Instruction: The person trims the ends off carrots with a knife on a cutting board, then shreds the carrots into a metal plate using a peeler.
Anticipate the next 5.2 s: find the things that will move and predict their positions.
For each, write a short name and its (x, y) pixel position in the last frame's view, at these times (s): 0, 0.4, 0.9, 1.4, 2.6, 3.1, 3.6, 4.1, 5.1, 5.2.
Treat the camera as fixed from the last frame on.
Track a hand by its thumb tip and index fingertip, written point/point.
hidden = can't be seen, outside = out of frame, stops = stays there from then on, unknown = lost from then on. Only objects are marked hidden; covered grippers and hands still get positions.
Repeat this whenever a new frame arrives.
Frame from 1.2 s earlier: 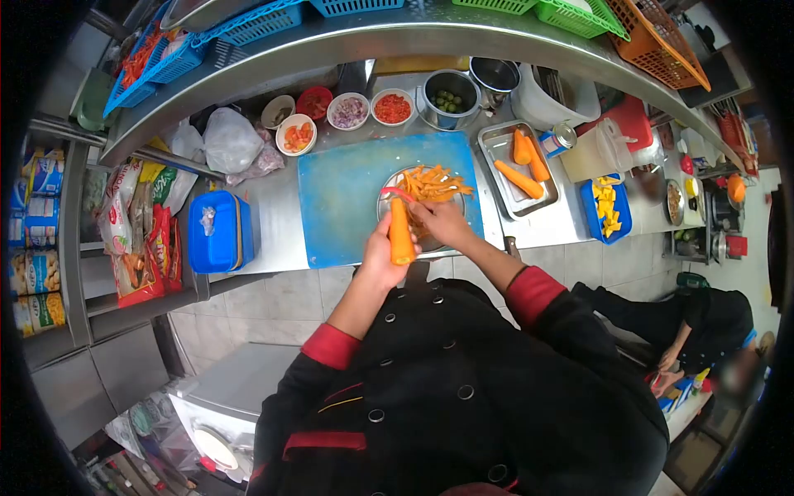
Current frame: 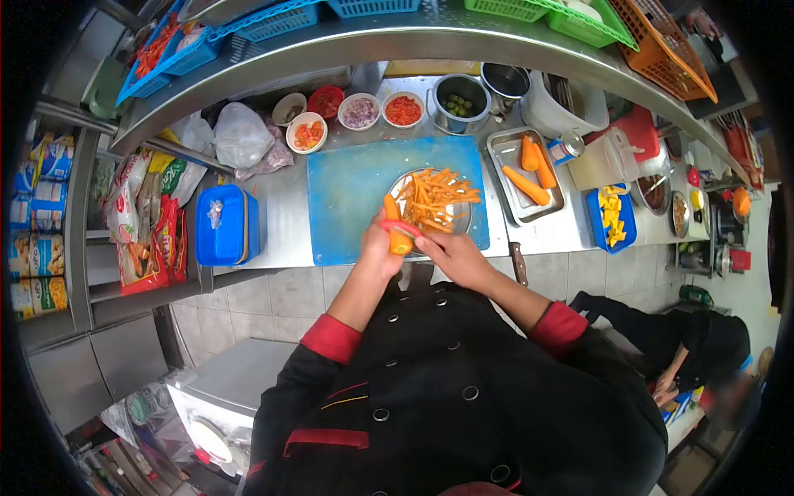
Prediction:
thick peeled carrot: (397, 227) (393, 229) (401, 230) (376, 235) (395, 235) (403, 240) (401, 220) (514, 155) stops
red vegetable peeler: (407, 229) (412, 207) (406, 200) (424, 216) (410, 201) (407, 202) (434, 232) (523, 256) (549, 133) (570, 124)
left hand: (380, 207)/(397, 205) (377, 205)/(396, 209) (384, 204)/(403, 206) (360, 214)/(376, 218) (382, 213)/(398, 217) (395, 218)/(410, 222) (395, 195)/(407, 199) (510, 158)/(499, 152) (386, 219)/(375, 200) (387, 219)/(374, 199)
right hand: (421, 239)/(427, 242) (421, 215)/(425, 225) (416, 210)/(419, 212) (423, 199)/(415, 225) (420, 208)/(423, 227) (421, 210)/(429, 217) (448, 228)/(444, 249) (541, 254)/(522, 264) (569, 143)/(574, 135) (600, 120)/(594, 117)

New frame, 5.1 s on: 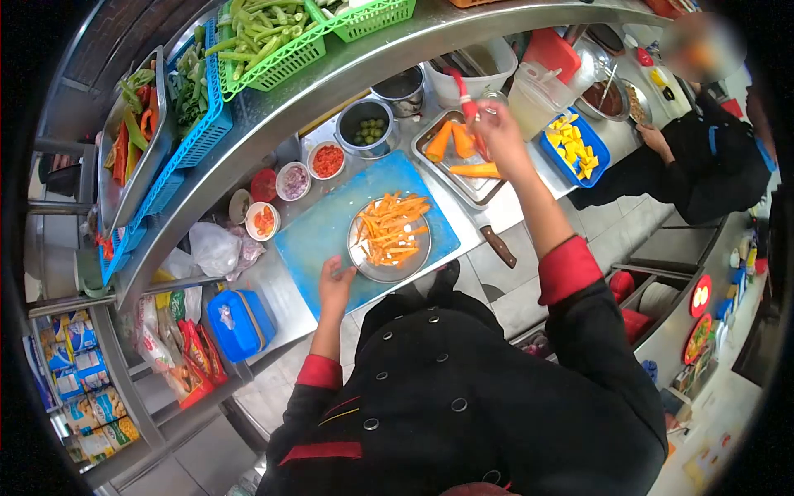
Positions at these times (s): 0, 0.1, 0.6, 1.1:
red vegetable peeler: (468, 104) (480, 85) (463, 65) (463, 65)
round metal plate with carrot shreds: (390, 239) (390, 239) (384, 245) (364, 276)
left hand: (353, 265)/(338, 253) (354, 265)/(338, 252) (356, 268)/(353, 254) (333, 291)/(333, 277)
right hand: (470, 115)/(476, 101) (479, 76)/(482, 72) (420, 238)/(426, 208) (361, 245)/(362, 225)

